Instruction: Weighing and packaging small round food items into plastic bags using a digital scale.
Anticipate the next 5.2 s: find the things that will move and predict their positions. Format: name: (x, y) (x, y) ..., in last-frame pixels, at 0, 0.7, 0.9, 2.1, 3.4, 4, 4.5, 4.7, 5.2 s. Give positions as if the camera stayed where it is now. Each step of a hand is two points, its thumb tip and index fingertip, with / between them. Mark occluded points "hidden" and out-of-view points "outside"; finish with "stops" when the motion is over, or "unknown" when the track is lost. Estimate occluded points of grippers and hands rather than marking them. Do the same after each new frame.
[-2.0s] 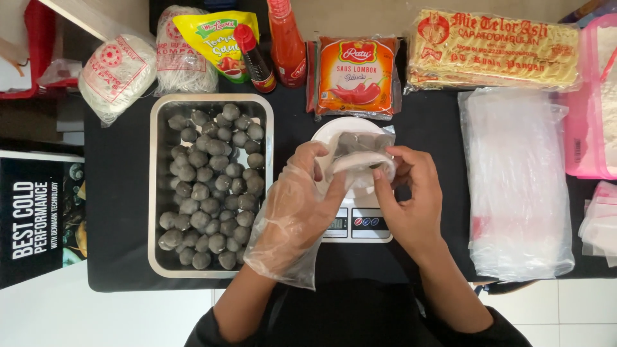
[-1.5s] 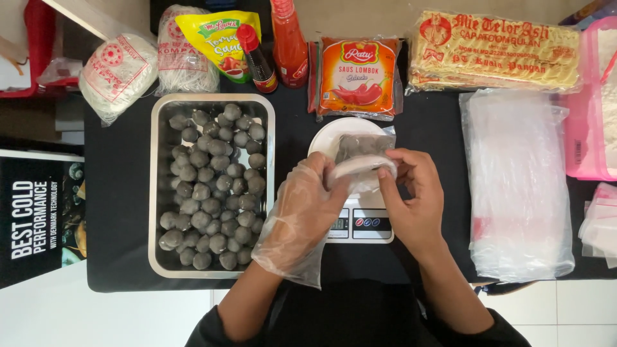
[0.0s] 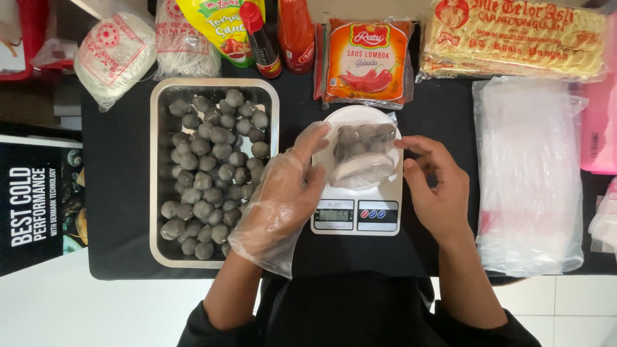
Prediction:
small handful of gray balls: hidden hidden hidden (257, 185) (375, 154) (365, 161) (358, 165) hidden hidden
left hand: (316, 169)/(326, 122) (155, 160)/(122, 135) (166, 160)/(147, 140) (265, 193)/(265, 172) (346, 166)/(371, 161) (363, 179)/(356, 202) (353, 192)/(357, 208) (358, 177)/(352, 197) (357, 198)/(330, 148)
right hand: (412, 161)/(401, 144) (521, 164)/(518, 153) (509, 163)/(506, 154) (402, 185)/(410, 163) (390, 165)/(393, 148) (393, 168)/(393, 155) (395, 173)/(394, 162) (397, 176)/(396, 164) (397, 176)/(407, 147)

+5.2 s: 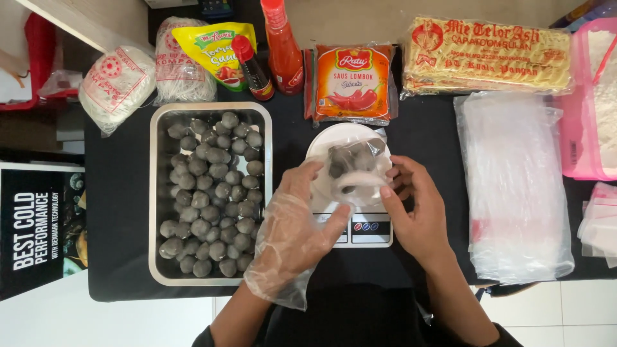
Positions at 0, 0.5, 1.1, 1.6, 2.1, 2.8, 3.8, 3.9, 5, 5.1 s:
left hand: (347, 209)/(321, 163) (343, 191)/(333, 197) (265, 193)/(251, 171) (272, 194)/(277, 171) (270, 193)/(260, 162) (223, 181)/(215, 151) (216, 165)/(216, 144) (209, 163)/(209, 144) (232, 167)/(218, 164) (224, 160)/(219, 163)
right hand: (384, 187)/(393, 160) (375, 183)/(381, 160) (407, 204)/(413, 177) (403, 202)/(415, 174) (400, 200)/(408, 169) (407, 199)/(404, 178) (405, 198)/(399, 184) (405, 197)/(399, 184) (384, 193)/(392, 170) (392, 182)/(394, 166)

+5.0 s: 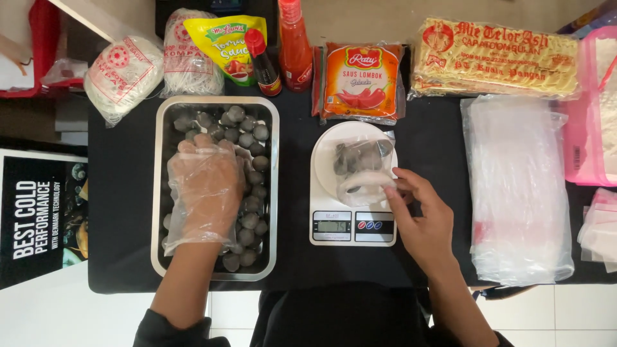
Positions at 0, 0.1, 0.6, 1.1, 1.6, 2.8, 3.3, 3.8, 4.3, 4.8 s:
small handful of gray balls: hidden hidden hidden (270, 176) (358, 180) hidden hidden (361, 172) (362, 171) hidden
left hand: (236, 162)/(222, 159) (229, 155)/(223, 158) (225, 165)/(231, 169) (287, 177)/(287, 160) (354, 190)/(351, 195) (354, 201)/(347, 206) (361, 199)/(345, 203) (346, 210)/(379, 178) (354, 201)/(383, 173) (360, 179)/(337, 146)
right hand: (389, 193)/(398, 169) (397, 181)/(400, 166) (393, 180)/(396, 167) (392, 180)/(391, 169) (386, 181)/(384, 170) (390, 182)/(379, 171) (393, 179)/(385, 164) (382, 186)/(384, 162) stops

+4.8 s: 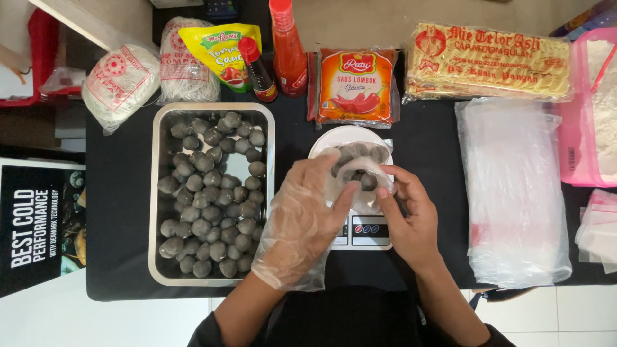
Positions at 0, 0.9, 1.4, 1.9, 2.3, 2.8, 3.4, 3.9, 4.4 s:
left hand: (355, 184)/(332, 152) (339, 195)/(334, 199) (336, 175)/(340, 159) (359, 171)/(362, 167) (350, 178)/(351, 178) (349, 184)/(359, 164) (333, 165)/(338, 153) (336, 158)/(335, 157) (347, 162)/(350, 151)
right hand: (381, 191)/(382, 170) (385, 183)/(389, 179) (389, 167)/(390, 159) (378, 181)/(378, 174) (383, 177)/(384, 166) (382, 176)/(384, 164) (380, 172)/(383, 159) (381, 172)/(387, 157) (391, 160)/(390, 148)

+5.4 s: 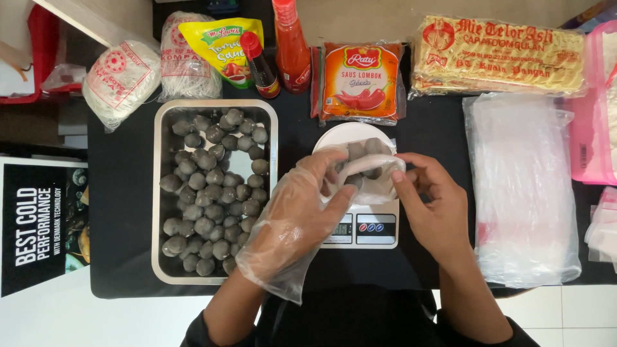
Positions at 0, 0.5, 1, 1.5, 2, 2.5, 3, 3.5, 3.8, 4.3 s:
left hand: (350, 191)/(349, 156) (345, 165)/(344, 142) (350, 182)/(342, 147) (337, 206)/(328, 153) (347, 184)/(348, 148) (361, 171)/(334, 117) (352, 174)/(340, 168) (346, 189)/(349, 169) (354, 175)/(352, 176) (338, 180)/(384, 158)
right hand: (397, 175)/(397, 159) (398, 162)/(398, 145) (392, 172)/(396, 151) (386, 193)/(392, 168) (385, 176)/(388, 152) (381, 173)/(381, 151) (394, 184)/(395, 140) (393, 193)/(401, 140) (386, 195)/(394, 143) (389, 189)/(393, 140)

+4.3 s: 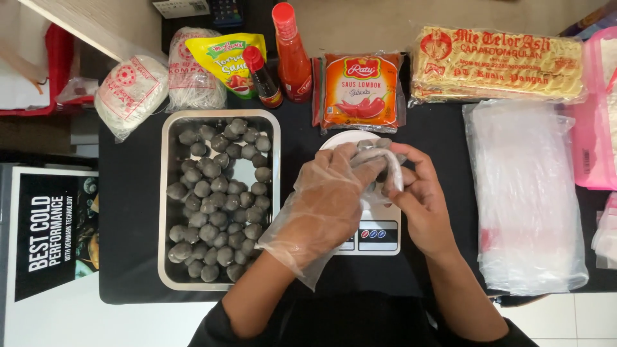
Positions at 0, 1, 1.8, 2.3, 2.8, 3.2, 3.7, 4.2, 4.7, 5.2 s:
left hand: (340, 186)/(385, 164) (352, 172)/(346, 177) (342, 169)/(346, 177) (334, 164)/(338, 173) (351, 180)/(343, 176) (353, 181)/(350, 178) (370, 177)/(355, 134) (361, 192)/(342, 137) (345, 190)/(343, 125) (347, 186)/(355, 146)
right hand: (390, 195)/(393, 146) (397, 188)/(399, 140) (400, 189)/(400, 143) (404, 183)/(405, 140) (403, 184)/(404, 143) (402, 170)/(407, 146) (403, 153)/(399, 148) (393, 163)/(395, 153) (397, 168)/(383, 145) (392, 174)/(385, 158)

